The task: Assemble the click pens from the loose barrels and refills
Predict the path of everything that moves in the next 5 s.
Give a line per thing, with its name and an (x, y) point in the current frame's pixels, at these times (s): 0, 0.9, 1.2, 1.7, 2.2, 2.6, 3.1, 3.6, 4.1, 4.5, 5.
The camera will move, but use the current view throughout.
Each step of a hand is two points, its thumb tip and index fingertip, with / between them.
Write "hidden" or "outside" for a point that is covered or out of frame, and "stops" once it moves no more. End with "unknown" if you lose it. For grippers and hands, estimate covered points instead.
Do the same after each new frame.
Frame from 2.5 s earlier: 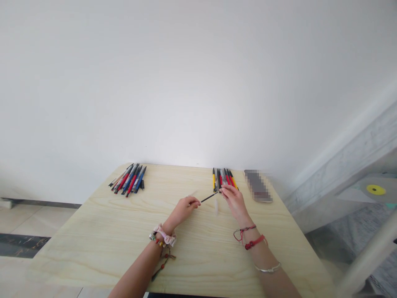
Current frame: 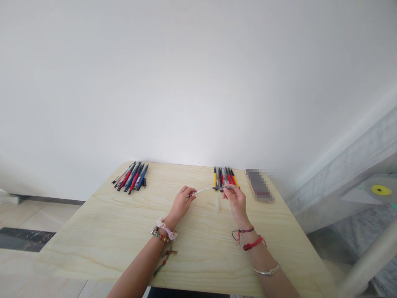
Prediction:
clear pen front section: (218, 204) (218, 204) (218, 204) (218, 204) (218, 204) (218, 204) (218, 204) (221, 194) (227, 184) (226, 184) (216, 190)
black ink refill: (221, 188) (218, 190) (210, 193) (208, 194) (208, 194) (208, 195) (204, 188) (205, 189) (206, 189) (206, 189) (207, 192)
right hand: (224, 188)/(224, 186) (222, 190)/(223, 188) (215, 193)/(215, 192) (214, 194)/(213, 193) (214, 194)/(213, 193) (213, 195)/(212, 193) (214, 197)/(217, 200) (222, 189)/(222, 190) (231, 184)/(230, 183) (229, 184)/(228, 184) (218, 190)/(219, 188)

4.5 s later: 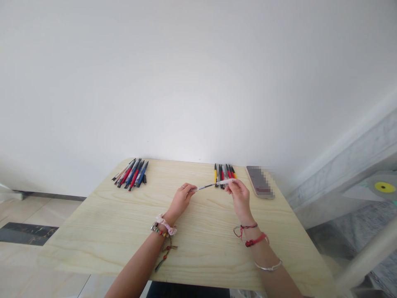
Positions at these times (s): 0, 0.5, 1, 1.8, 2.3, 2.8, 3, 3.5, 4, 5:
clear pen front section: (226, 181) (216, 187) (214, 188) (214, 190) (214, 193) (214, 191) (214, 192) (214, 193) (197, 173) (194, 178)
black ink refill: (207, 185) (207, 189) (208, 190) (207, 191) (207, 193) (207, 191) (207, 192) (207, 193) (196, 181) (196, 186)
left hand: (194, 190)/(198, 189) (197, 192)/(200, 191) (198, 194)/(201, 192) (196, 193)/(199, 191) (196, 193)/(199, 191) (196, 192)/(199, 191) (197, 193)/(200, 192) (195, 195)/(199, 193) (196, 190)/(197, 189) (201, 195)/(201, 194)
right hand: (229, 181)/(229, 180) (219, 186)/(219, 184) (218, 187)/(220, 185) (217, 193)/(217, 185) (217, 191)/(218, 196) (217, 193)/(216, 187) (217, 191)/(217, 191) (217, 191)/(217, 195) (211, 196)/(210, 186) (202, 206)/(198, 202)

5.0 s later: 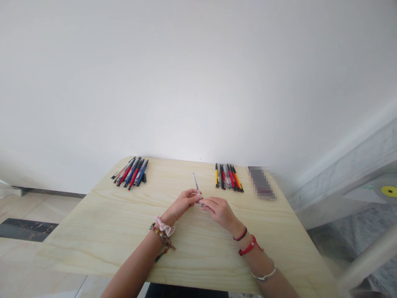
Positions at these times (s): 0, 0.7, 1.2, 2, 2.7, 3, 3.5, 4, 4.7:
clear click pen barrel: (199, 194) (201, 196) (200, 196) (232, 181) stops
clear pen front section: (195, 179) (195, 180) (187, 182) (228, 171) (228, 171) hidden hidden hidden hidden
blue click pen barrel: (140, 176) (140, 176) (140, 176) (140, 176) (140, 176) (140, 176) (142, 171) (171, 172) (203, 193)
black pen grip section: (146, 165) (146, 165) (146, 165) (146, 165) (146, 165) (146, 165) (146, 165) (181, 164) (215, 191)
left hand: (202, 196)/(202, 194) (201, 194)/(202, 191) (196, 187)/(196, 186) (193, 185)/(194, 184) (189, 186)/(190, 184) (174, 182)/(176, 179) (145, 176)/(140, 176) (166, 173)/(166, 173) (198, 194)/(201, 194)
right hand: (202, 207)/(199, 203) (203, 208)/(199, 202) (205, 202)/(202, 196) (232, 184)/(232, 185) (223, 187)/(221, 186) (209, 198)/(206, 200) (209, 199)/(206, 201) (209, 199)/(206, 201) (220, 185)/(221, 196)

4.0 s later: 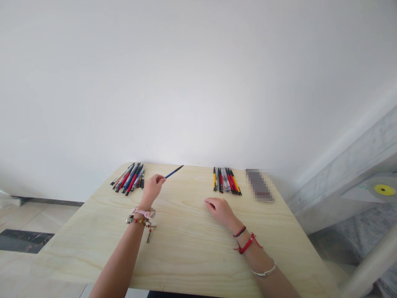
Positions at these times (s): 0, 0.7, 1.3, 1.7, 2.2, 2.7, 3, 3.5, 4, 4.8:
blue click pen barrel: (167, 176) (199, 196) (199, 206) (197, 207) (193, 200) stops
black pen grip section: (178, 169) (211, 194) (212, 200) (212, 199) (206, 199) (207, 200) (207, 199) (210, 195) stops
left hand: (164, 178)/(164, 178) (196, 198)/(199, 198) (198, 208)/(199, 213) (197, 207)/(197, 215) (188, 200)/(190, 198) (189, 201)/(191, 197) (189, 198)/(191, 199) (192, 199)/(194, 200) stops
right hand: (207, 202)/(203, 205) (217, 188)/(218, 200) (217, 193)/(223, 203) (217, 193)/(220, 203) (210, 199)/(208, 197) (212, 202)/(212, 200) (211, 197)/(211, 201) (215, 191)/(217, 201) (214, 193)/(214, 195) (211, 197)/(212, 194)

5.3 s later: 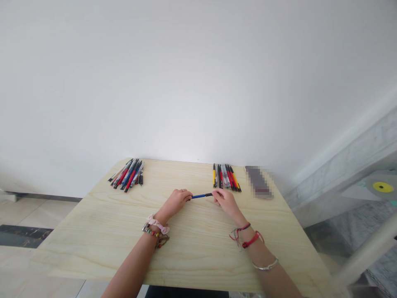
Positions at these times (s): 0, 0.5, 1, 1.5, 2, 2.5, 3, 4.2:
blue click pen barrel: (196, 196) (196, 197) (192, 193) (188, 190) (195, 190) (197, 194) (198, 189) (191, 186)
black pen grip section: (209, 195) (210, 195) (215, 189) (218, 186) (211, 196) (215, 190) (210, 197) (207, 186)
thin dark ink refill: hidden hidden (205, 191) (204, 187) (208, 184) (208, 190) (205, 199) (199, 196)
left hand: (190, 195)/(193, 198) (190, 195)/(193, 198) (187, 192)/(189, 194) (182, 189)/(185, 190) (190, 191)/(193, 193) (192, 194)/(195, 195) (199, 196)/(202, 196) (188, 193)/(190, 195)
right hand: (212, 192)/(211, 193) (212, 195)/(212, 194) (218, 186)/(219, 187) (222, 183)/(223, 184) (214, 189)/(211, 186) (219, 185)/(218, 187) (210, 191)/(212, 197) (208, 196)/(206, 186)

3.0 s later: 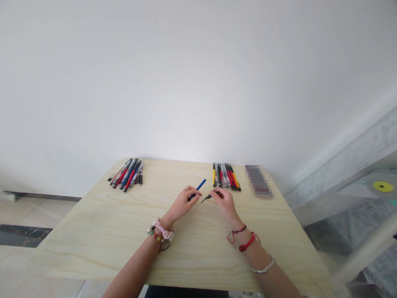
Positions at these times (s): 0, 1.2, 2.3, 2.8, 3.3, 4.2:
blue click pen barrel: (198, 188) (190, 186) (184, 183) stops
black pen grip section: (210, 196) (207, 186) (211, 182) (209, 186) stops
thin dark ink refill: (205, 199) (199, 195) (193, 191) (194, 191) (194, 188) (198, 190)
left hand: (199, 196)/(202, 196) (188, 193)/(190, 194) (183, 191)/(183, 189) (184, 193)/(184, 192) (184, 189)/(185, 190) (186, 188)/(189, 190)
right hand: (210, 191)/(212, 196) (208, 195)/(205, 185) (214, 189)/(209, 185) (211, 193)/(210, 195) (213, 190)/(212, 193) (216, 188)/(212, 189)

